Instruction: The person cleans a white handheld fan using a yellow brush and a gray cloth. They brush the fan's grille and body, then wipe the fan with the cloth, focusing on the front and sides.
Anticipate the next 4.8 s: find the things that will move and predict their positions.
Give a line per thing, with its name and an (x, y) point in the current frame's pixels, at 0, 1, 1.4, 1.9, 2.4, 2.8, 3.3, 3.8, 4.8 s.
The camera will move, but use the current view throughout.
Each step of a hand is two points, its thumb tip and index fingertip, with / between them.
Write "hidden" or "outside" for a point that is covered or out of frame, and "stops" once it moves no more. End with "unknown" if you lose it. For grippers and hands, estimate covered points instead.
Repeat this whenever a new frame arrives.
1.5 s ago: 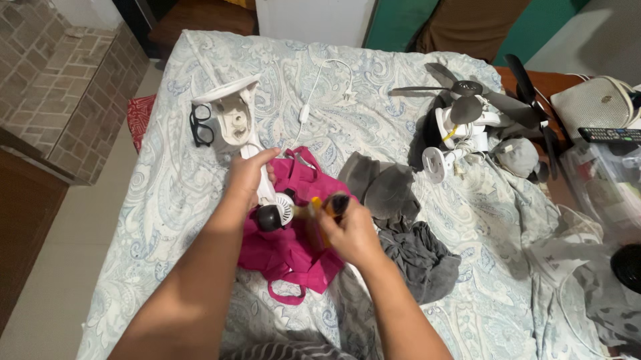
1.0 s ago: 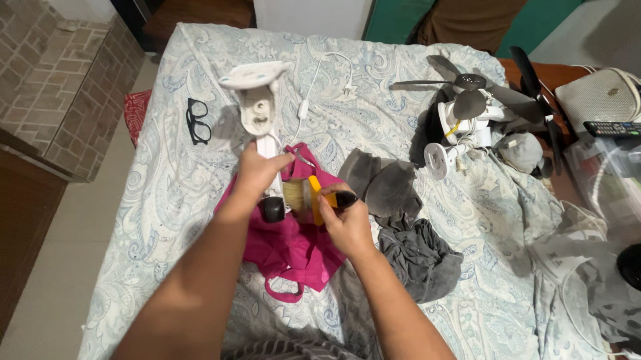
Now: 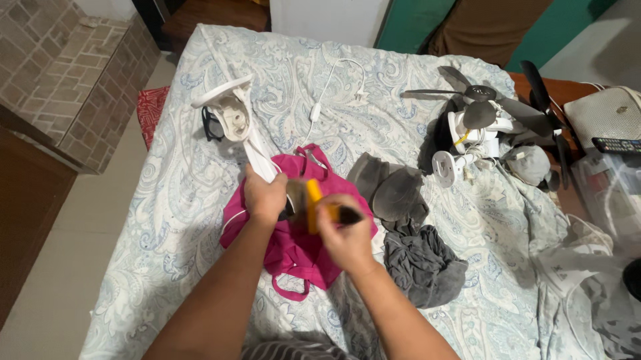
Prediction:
white clip fan: (256, 154) (255, 150) (259, 149) (289, 150) (301, 151) (298, 146) (249, 152) (210, 163) (205, 163)
yellow paintbrush with black handle tip: (317, 207) (330, 221) (327, 211) (359, 206) (317, 217) (351, 213) (339, 203) (320, 218) (341, 190)
left hand: (284, 175)/(247, 163) (281, 175)/(248, 163) (280, 175)/(257, 162) (295, 176)/(280, 150) (305, 175)/(291, 157) (302, 171)/(292, 152) (277, 156)/(278, 160) (228, 151)/(248, 158) (246, 161)/(260, 156)
right hand: (323, 208)/(327, 203) (334, 217)/(336, 214) (328, 212)/(333, 207) (370, 208)/(374, 207) (323, 215)/(325, 215) (361, 213)/(363, 210) (342, 214)/(347, 208) (327, 226)/(331, 221) (348, 201)/(354, 194)

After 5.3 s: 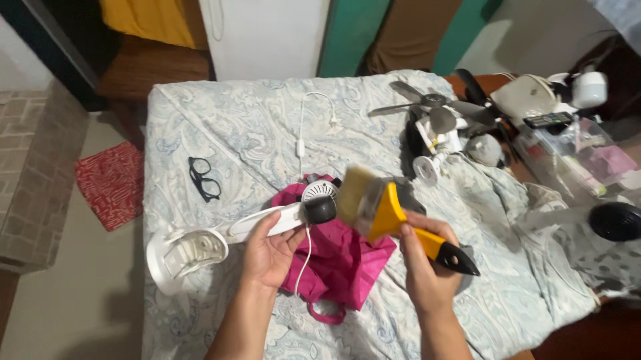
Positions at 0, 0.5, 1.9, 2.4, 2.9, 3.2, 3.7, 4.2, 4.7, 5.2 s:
white clip fan: (250, 227) (258, 231) (248, 237) (250, 221) (294, 196) (299, 198) (300, 204) (291, 210) (279, 212) (296, 224)
yellow paintbrush with black handle tip: (393, 214) (384, 214) (384, 239) (389, 232) (406, 216) (380, 248) (388, 231) (386, 217) (356, 237) (358, 189)
left hand: (275, 215)/(285, 209) (275, 213)/(288, 210) (276, 214)/(285, 213) (287, 207)/(282, 202) (303, 205)/(305, 191) (309, 206)/(310, 195) (313, 221)/(314, 203) (305, 234)/(299, 227) (295, 244)/(290, 240) (301, 239)/(301, 231)
right hand: (403, 233)/(406, 225) (399, 228)/(398, 223) (398, 234)/(397, 231) (396, 235)/(396, 232) (416, 219)/(416, 215) (389, 246)/(385, 240) (397, 229)/(397, 224) (392, 218)/(392, 215) (366, 230)/(366, 228) (350, 195)/(350, 199)

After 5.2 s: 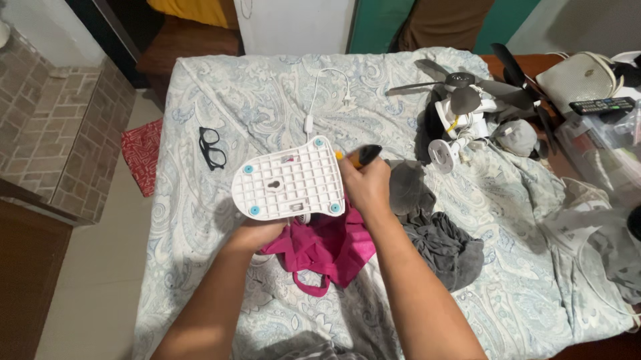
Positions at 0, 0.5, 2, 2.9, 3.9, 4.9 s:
white clip fan: (287, 190) (252, 175) (274, 170) (304, 159) (312, 210) (308, 211)
yellow paintbrush with black handle tip: (353, 158) (365, 167) (348, 207) (409, 172) (331, 215) (326, 217)
left hand: (290, 205)/(293, 198) (275, 197)/(277, 188) (300, 194)/(298, 177) (315, 171)/(305, 156) (318, 265)/(301, 203) (308, 262)/(296, 213)
right hand: (342, 163)/(344, 168) (380, 169)/(384, 162) (349, 203)/(350, 202) (416, 183)/(426, 173) (335, 237)/(334, 228) (325, 235)/(328, 226)

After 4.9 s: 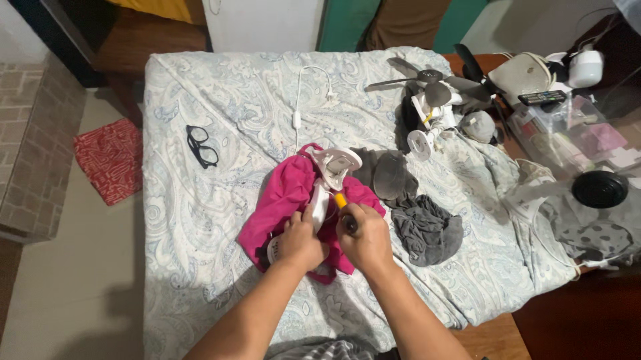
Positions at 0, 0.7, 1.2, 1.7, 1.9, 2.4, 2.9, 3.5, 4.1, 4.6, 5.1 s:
white clip fan: (319, 203) (311, 201) (301, 198) (301, 202) (304, 202) (304, 207) (295, 191) (295, 207) (288, 203) stops
yellow paintbrush with black handle tip: (342, 205) (325, 190) (370, 207) (345, 192) (354, 196) (323, 194) (408, 182) (382, 190) (389, 208) (356, 188) (341, 186)
left hand: (322, 249)/(306, 206) (312, 225)/(309, 213) (294, 224)/(297, 207) (295, 227)/(297, 213) (296, 229)/(297, 209) (302, 235)/(296, 205) (280, 207)/(286, 196) (278, 229)/(281, 214) (291, 213)/(284, 205) (287, 217)/(281, 207) (287, 217)/(274, 199)
right hand: (341, 221)/(344, 213) (331, 206)/(331, 198) (374, 214)/(377, 209) (346, 207)/(349, 202) (359, 200)/(362, 195) (333, 214)/(333, 205) (424, 186)/(427, 183) (387, 192)/(391, 190) (395, 207)/(397, 203) (361, 204)/(363, 196) (352, 205)/(353, 197)

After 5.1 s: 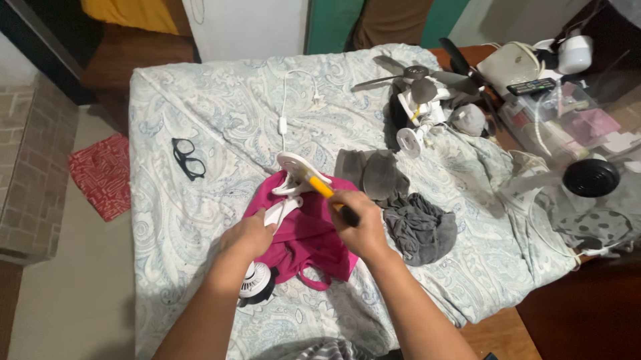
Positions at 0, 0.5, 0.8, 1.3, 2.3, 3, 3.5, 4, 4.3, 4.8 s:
white clip fan: (275, 214) (275, 216) (274, 215) (272, 216) (281, 214) (282, 216) (287, 217) (290, 228) (301, 221) (293, 223)
yellow paintbrush with black handle tip: (324, 190) (309, 209) (305, 209) (284, 220) (322, 211) (333, 187) (340, 204) (351, 211) (388, 195) (394, 185)
left hand: (274, 224)/(262, 207) (276, 229)/(262, 214) (274, 230)/(261, 215) (275, 229)/(262, 216) (281, 229)/(267, 216) (283, 232)/(268, 215) (287, 232)/(270, 214) (292, 218)/(292, 231) (307, 216)/(306, 225) (304, 240)/(285, 232)
right hand: (336, 209)/(336, 201) (320, 230)/(313, 221) (317, 233)/(311, 224) (307, 237)/(299, 230) (339, 229)/(334, 220) (344, 204)/(344, 195) (348, 213)/(349, 207) (360, 223)/(358, 216) (397, 199)/(396, 191) (402, 185)/(405, 178)

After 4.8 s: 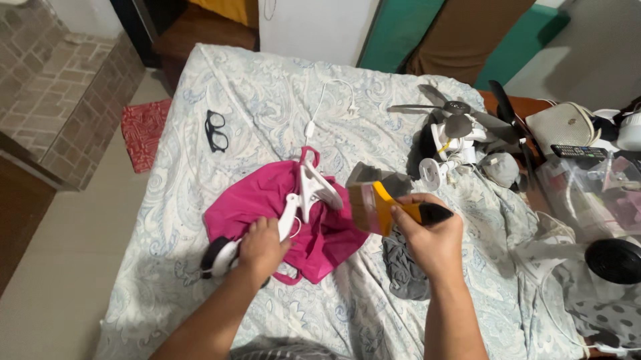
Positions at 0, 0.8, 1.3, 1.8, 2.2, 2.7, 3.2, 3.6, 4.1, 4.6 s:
white clip fan: (285, 221) (286, 225) (286, 228) (283, 232) (268, 221) (273, 216) (276, 218) stops
yellow paintbrush with black handle tip: (387, 208) (301, 215) (328, 202) (324, 254) (333, 250) (318, 200) (323, 189) (308, 200) (319, 195) (309, 209)
left hand: (291, 240)/(275, 227) (288, 249)/(274, 235) (288, 248)/(274, 237) (289, 254)/(272, 239) (269, 230)/(276, 233) (273, 218)/(270, 206) (275, 222)/(269, 209) (274, 223)/(269, 209) (277, 225)/(272, 211) (278, 227)/(273, 214)
right hand: (394, 210)/(400, 204) (305, 215)/(309, 211) (328, 206)/(335, 208) (330, 254)/(334, 254) (339, 254)/(343, 249) (323, 217)/(325, 205) (324, 205)/(326, 198) (323, 217)/(323, 205) (319, 214)/(322, 204) (319, 225)/(320, 215)

